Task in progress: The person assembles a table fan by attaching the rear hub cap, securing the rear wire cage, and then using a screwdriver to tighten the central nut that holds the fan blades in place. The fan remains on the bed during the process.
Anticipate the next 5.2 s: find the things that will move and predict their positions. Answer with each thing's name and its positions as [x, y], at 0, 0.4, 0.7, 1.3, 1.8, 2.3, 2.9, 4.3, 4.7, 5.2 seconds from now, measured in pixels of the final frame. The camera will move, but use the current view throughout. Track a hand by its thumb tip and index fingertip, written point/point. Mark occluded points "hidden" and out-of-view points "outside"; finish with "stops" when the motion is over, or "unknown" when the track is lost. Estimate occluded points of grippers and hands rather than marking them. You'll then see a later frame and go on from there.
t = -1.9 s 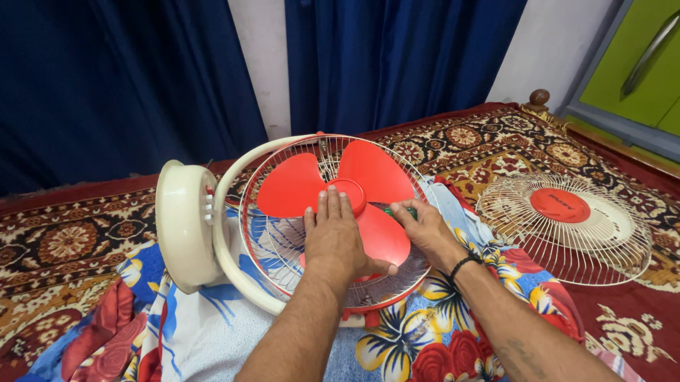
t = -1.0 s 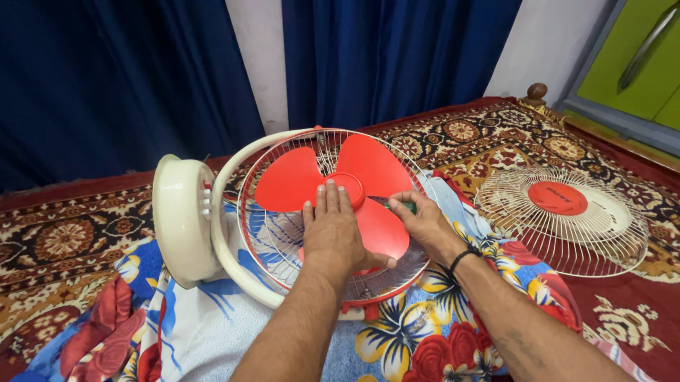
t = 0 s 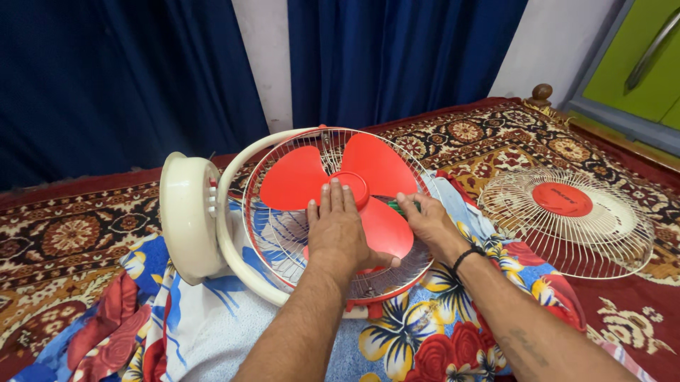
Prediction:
right hand: [398, 198]/[393, 206] [396, 200]/[396, 206] [402, 202]/[402, 198] [403, 198]/[405, 198] [402, 203]/[403, 199] [402, 204]/[403, 200] [400, 206]/[400, 201] stops

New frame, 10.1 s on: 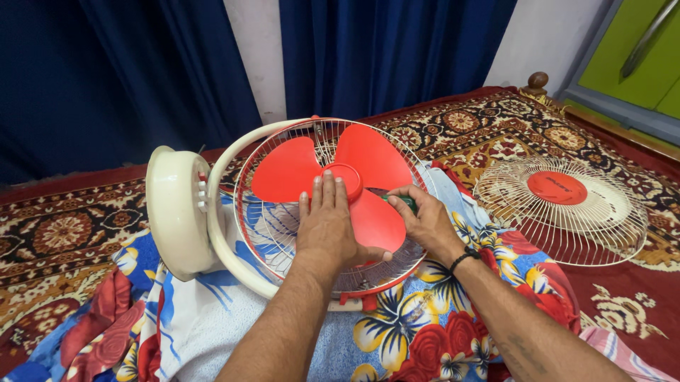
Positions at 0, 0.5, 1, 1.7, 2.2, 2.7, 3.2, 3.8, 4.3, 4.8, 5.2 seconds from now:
left hand: [387, 264]/[335, 177] [387, 265]/[337, 177] [388, 265]/[336, 178] [387, 265]/[335, 178] [387, 264]/[334, 178] [390, 263]/[334, 177] [393, 253]/[334, 175] [395, 261]/[336, 177] [395, 261]/[337, 177] [397, 231]/[335, 166] [421, 178]/[352, 126]
right hand: [391, 201]/[392, 198] [391, 200]/[391, 198] [392, 201]/[392, 198] [391, 202]/[392, 198] [391, 203]/[389, 193] [393, 192]/[391, 198] [394, 181]/[396, 181] [399, 183]/[398, 179] [399, 187]/[397, 184] [400, 189]/[398, 187] [405, 194]/[401, 187]

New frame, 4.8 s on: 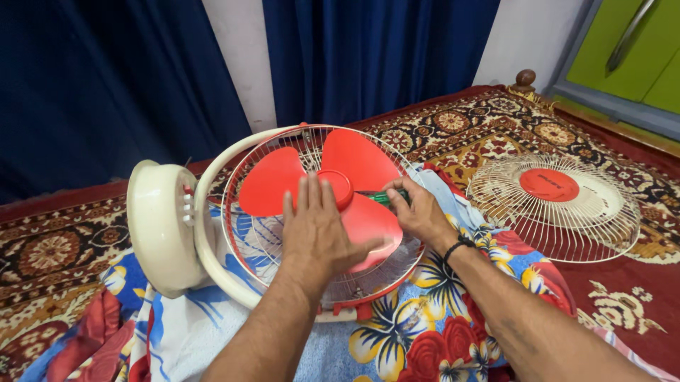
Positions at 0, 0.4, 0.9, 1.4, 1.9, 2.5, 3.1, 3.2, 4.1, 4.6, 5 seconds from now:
left hand: [387, 238]/[322, 174] [408, 184]/[335, 134] [394, 191]/[324, 141] [387, 197]/[320, 150] [381, 201]/[320, 166] [380, 202]/[322, 167] [373, 214]/[318, 179] [374, 217]/[318, 181] [385, 239]/[317, 186] stops

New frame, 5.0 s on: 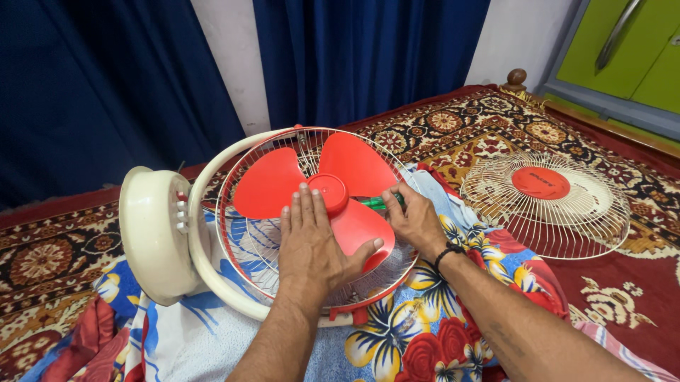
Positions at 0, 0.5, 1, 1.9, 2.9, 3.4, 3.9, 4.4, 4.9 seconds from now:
left hand: [379, 241]/[310, 189] [379, 242]/[311, 190] [379, 243]/[311, 189] [380, 243]/[312, 189] [380, 244]/[312, 190] [380, 244]/[312, 190] [380, 245]/[312, 191] [378, 241]/[312, 188] [302, 152]/[298, 152]

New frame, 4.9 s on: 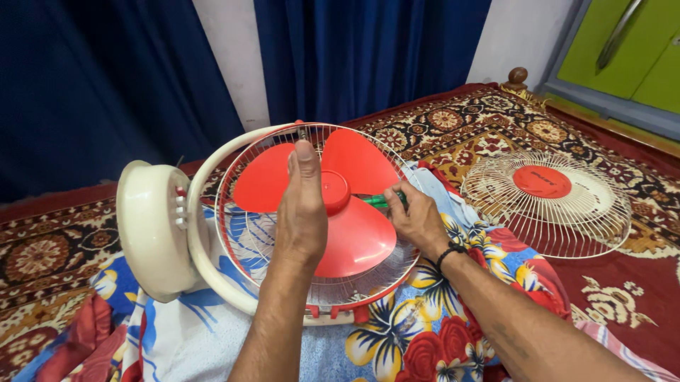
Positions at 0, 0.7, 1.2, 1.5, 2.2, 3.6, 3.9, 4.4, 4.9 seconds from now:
green-handled screwdriver: [381, 199] [383, 199] [383, 200] [395, 200] [381, 200] [377, 193] [377, 196] [379, 200] [388, 198]
left hand: [304, 148]/[300, 149] [318, 152]/[316, 151] [322, 152]/[308, 153] [387, 188]/[310, 152] [286, 160]/[328, 178] [280, 156]/[316, 198] [277, 153]/[315, 194] [254, 158]/[302, 161] [216, 158]/[274, 156]

